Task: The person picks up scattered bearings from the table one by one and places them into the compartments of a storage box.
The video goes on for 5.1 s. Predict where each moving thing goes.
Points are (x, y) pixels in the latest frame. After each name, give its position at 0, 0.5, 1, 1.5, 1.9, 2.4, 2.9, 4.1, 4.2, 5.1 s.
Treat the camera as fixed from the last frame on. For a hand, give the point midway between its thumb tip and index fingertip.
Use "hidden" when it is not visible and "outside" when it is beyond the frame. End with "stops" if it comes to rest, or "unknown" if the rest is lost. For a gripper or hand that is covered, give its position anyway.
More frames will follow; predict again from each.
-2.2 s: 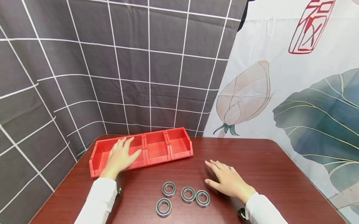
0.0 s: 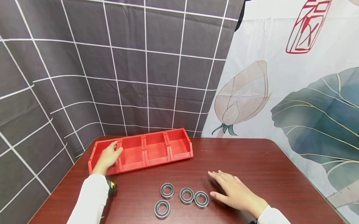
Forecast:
red four-compartment storage box: (142, 152) (151, 150) (158, 150) (166, 148) (172, 149) (177, 149) (181, 149) (185, 149) stops
left hand: (120, 145) (129, 143) (137, 142) (145, 140) (152, 140) unknown

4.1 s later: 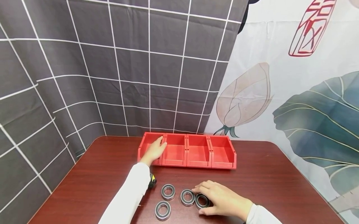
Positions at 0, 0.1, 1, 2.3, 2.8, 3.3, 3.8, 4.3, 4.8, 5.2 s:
steel ball bearing: (203, 200) (203, 200) (202, 201) (204, 200) (206, 190) (211, 176) (216, 166) (220, 158) (221, 153) (220, 151)
right hand: (197, 203) (197, 204) (198, 207) (201, 203) (204, 192) (209, 177) (215, 167) (218, 158) (219, 153) (219, 150)

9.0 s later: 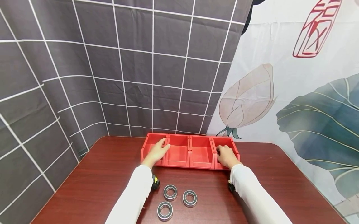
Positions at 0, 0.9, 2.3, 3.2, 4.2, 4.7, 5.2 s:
right hand: (218, 153) (220, 149) (213, 158) (198, 183) (186, 206) stops

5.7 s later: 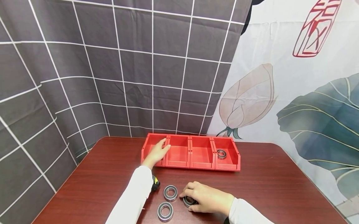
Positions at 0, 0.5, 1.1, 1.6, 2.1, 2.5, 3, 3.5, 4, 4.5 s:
steel ball bearing: (190, 200) (190, 200) (191, 199) (191, 189) (195, 181) (198, 171) (200, 162) (200, 158) (200, 155) (199, 152)
right hand: (186, 205) (187, 205) (187, 201) (189, 191) (192, 183) (194, 173) (198, 163) (198, 158) (198, 156) (197, 152)

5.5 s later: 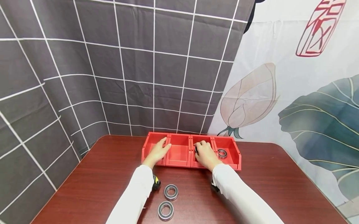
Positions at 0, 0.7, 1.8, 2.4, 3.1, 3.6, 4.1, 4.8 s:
right hand: (197, 149) (197, 150) (197, 151) (196, 152) (197, 152) (197, 150) (197, 148) (201, 141)

